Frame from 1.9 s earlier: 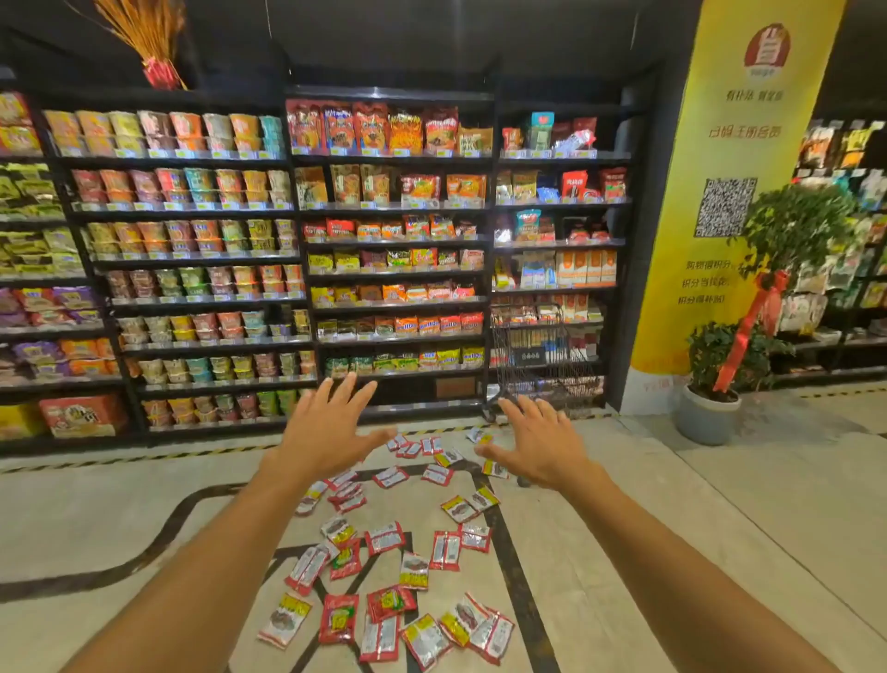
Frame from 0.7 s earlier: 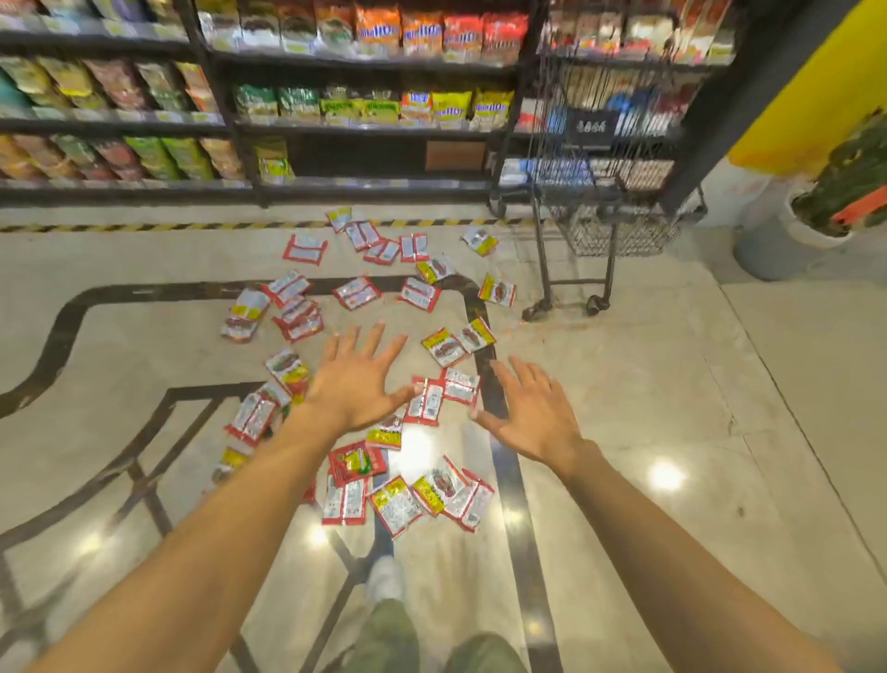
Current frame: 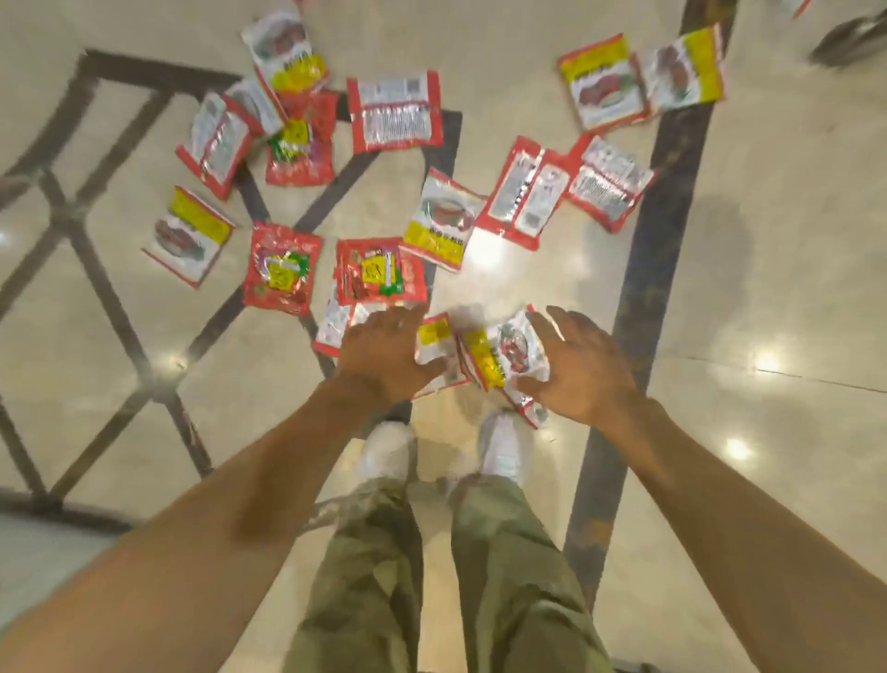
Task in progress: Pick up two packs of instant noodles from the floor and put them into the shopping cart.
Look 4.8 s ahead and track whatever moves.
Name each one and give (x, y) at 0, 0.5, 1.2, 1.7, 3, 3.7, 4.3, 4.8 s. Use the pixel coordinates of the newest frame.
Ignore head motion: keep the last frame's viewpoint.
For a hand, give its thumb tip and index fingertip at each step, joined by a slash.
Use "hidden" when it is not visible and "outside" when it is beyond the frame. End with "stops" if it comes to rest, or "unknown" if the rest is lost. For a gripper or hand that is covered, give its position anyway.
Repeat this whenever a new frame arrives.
yellow and white noodle pack: (438, 350) (427, 349) (392, 354) hidden hidden hidden hidden outside
yellow and white noodle pack: (502, 351) (491, 356) (592, 401) hidden hidden hidden hidden outside
left hand: (446, 359)/(421, 304) (441, 349)/(407, 360) (383, 384)/(384, 341) unknown
right hand: (511, 382)/(531, 310) (501, 363)/(491, 323) (592, 413)/(598, 391) unknown

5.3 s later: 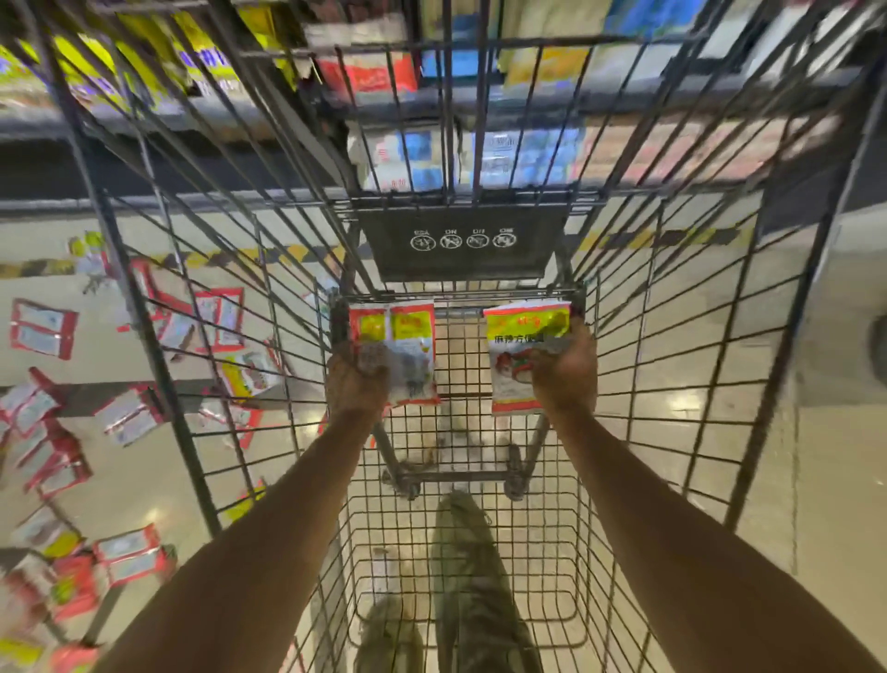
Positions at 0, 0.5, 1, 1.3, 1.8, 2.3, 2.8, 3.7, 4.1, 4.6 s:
left hand: (388, 361)/(372, 354) (353, 556)/(317, 386) unknown
right hand: (533, 347)/(549, 329) (496, 508)/(555, 382) unknown

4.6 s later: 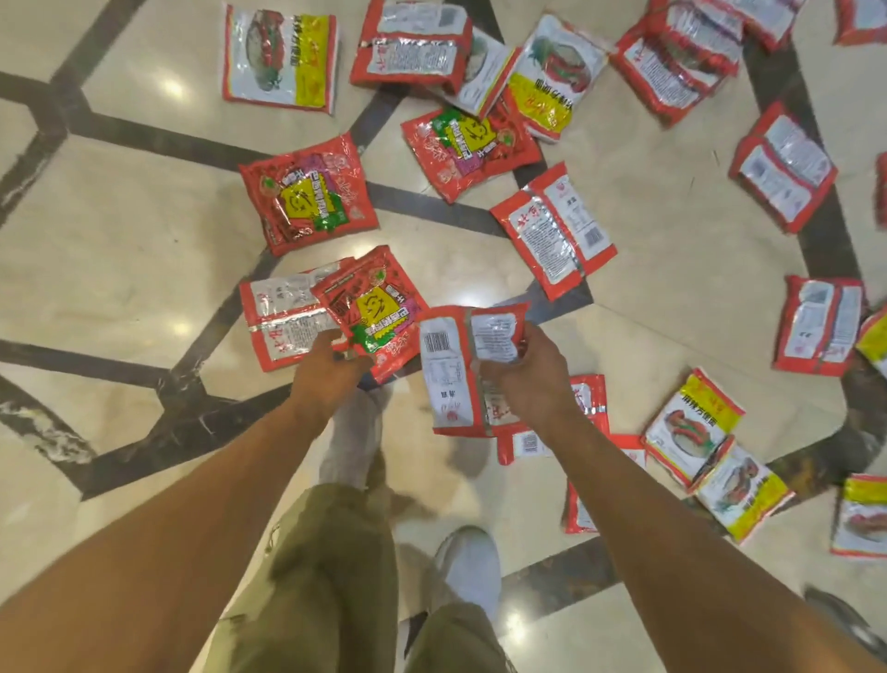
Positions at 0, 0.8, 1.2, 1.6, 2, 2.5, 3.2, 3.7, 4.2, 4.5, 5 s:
red noodle pack with white label: (473, 369) (480, 333) outside hidden hidden hidden hidden hidden outside outside outside
red noodle pack with yellow cartoon: (374, 311) (355, 303) (298, 119) hidden hidden hidden hidden hidden outside outside outside
left hand: (378, 356)/(351, 336) (347, 312)/(347, 295) outside unknown
right hand: (474, 363)/(492, 339) (481, 324)/(504, 302) unknown

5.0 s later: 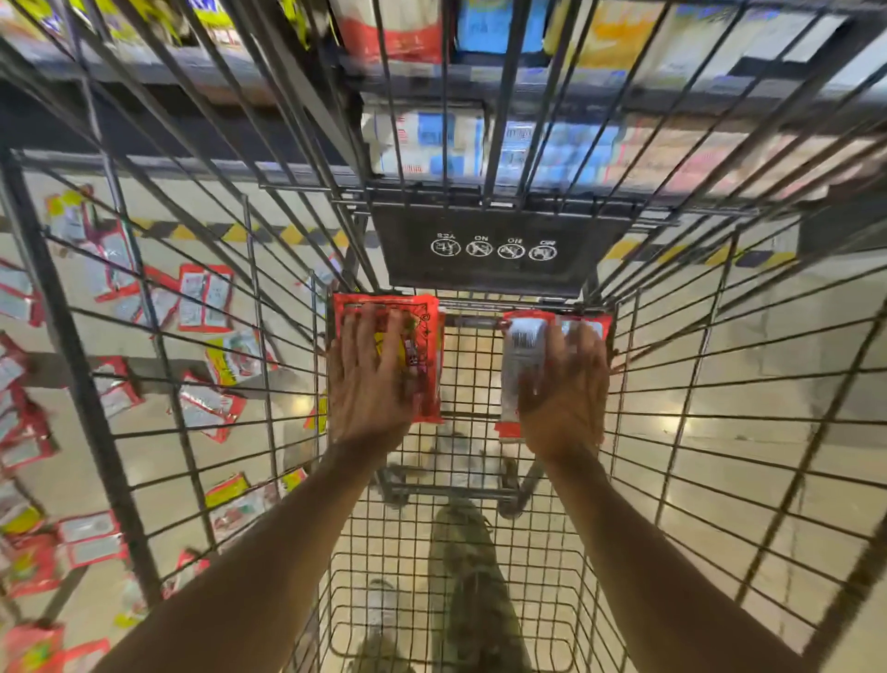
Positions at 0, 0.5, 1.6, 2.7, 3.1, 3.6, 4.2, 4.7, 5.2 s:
red noodle pack with white label: (209, 572) (209, 572) (209, 572) (209, 572) (209, 572) (211, 567) (181, 608) outside hidden
red noodle pack with white label: (243, 581) (243, 581) (243, 581) (243, 581) (243, 581) (241, 572) (211, 613) outside hidden
left hand: (413, 365)/(387, 309) (428, 396)/(394, 328) unknown
right hand: (520, 367)/(557, 327) (527, 378)/(580, 332) unknown

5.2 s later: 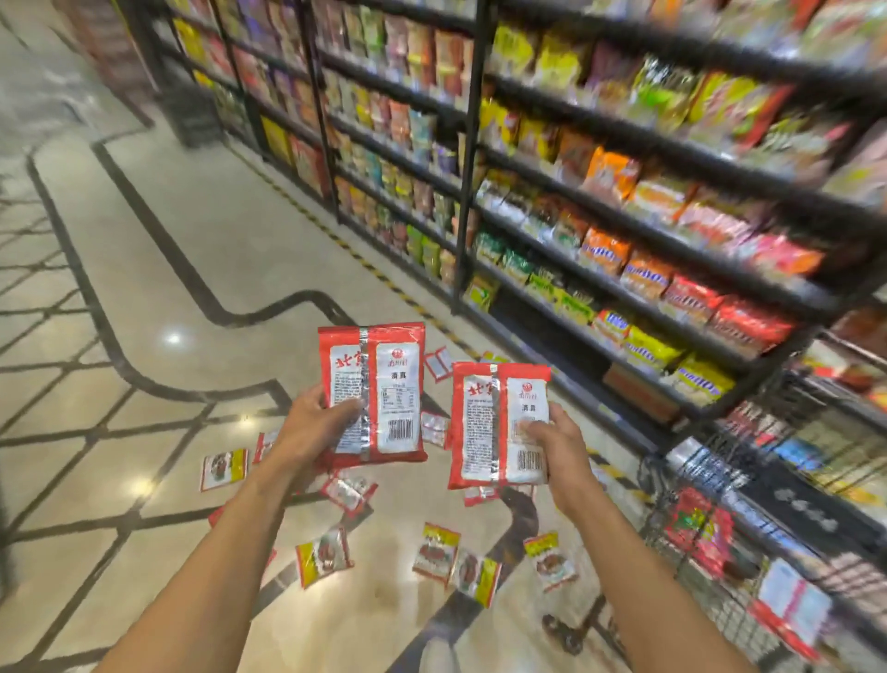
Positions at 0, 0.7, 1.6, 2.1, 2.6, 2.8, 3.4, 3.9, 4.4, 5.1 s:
red noodle pack with white label: (373, 394) (681, 498) (834, 517) (737, 519) (700, 521) (704, 521) (697, 521) (697, 521) hidden hidden
red noodle pack with white label: (499, 425) outside outside (863, 595) (808, 595) (807, 595) (801, 599) stops
left hand: (364, 409)/(363, 395) (691, 523)/(688, 503) (850, 517)/(863, 513) (751, 508)/(747, 506) (723, 499)/(702, 493) (731, 527)/(724, 500) (760, 539)/(752, 505) (885, 553)/(845, 500) (737, 595)/(689, 509) outside/(87, 596)
right hand: (522, 434)/(521, 411) outside outside (884, 604)/outside (834, 600)/(842, 605) (797, 586)/(823, 587) (814, 569)/(847, 570) outside (866, 614)/outside (284, 614)/(328, 513)

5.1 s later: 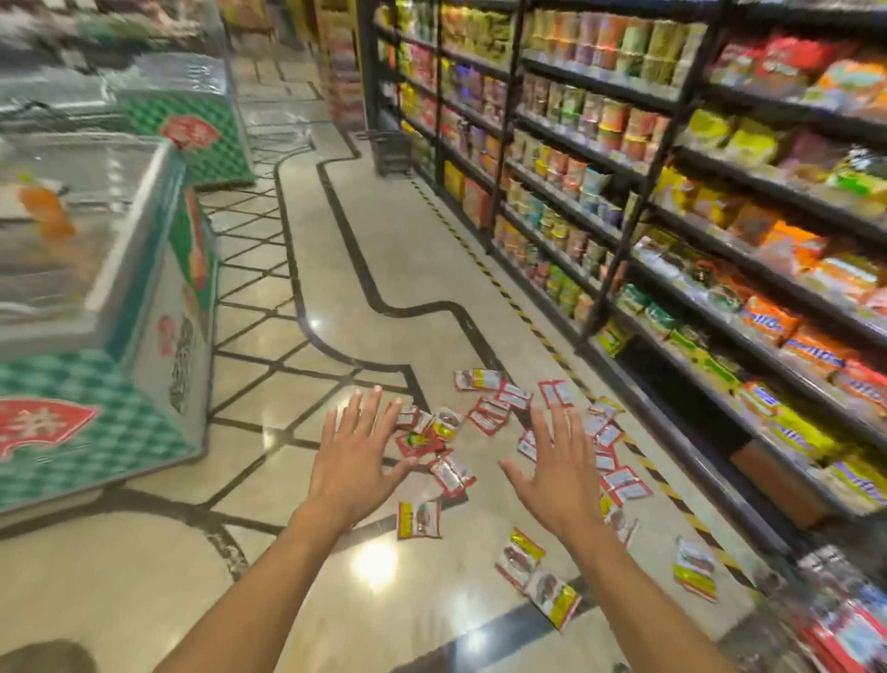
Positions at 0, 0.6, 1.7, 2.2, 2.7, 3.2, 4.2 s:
red noodle pack with white label: (359, 501) (359, 501) (359, 501) (359, 503) (354, 491) (360, 403) (582, 427)
yellow and white noodle pack: (419, 519) (419, 519) (419, 519) (415, 523) (413, 514) (424, 442) (719, 567)
left hand: (416, 453)/(395, 398) (363, 391)/(349, 358) (363, 480)/(360, 469) (359, 506)/(350, 491) (360, 489)/(356, 481) (363, 398)/(366, 395) (580, 419)/(591, 398)
right hand: (501, 454)/(537, 405) (416, 393)/(441, 366) (393, 491)/(407, 470) (417, 518)/(415, 504) (415, 511)/(418, 502) (427, 433)/(427, 433) (723, 589)/(741, 576)

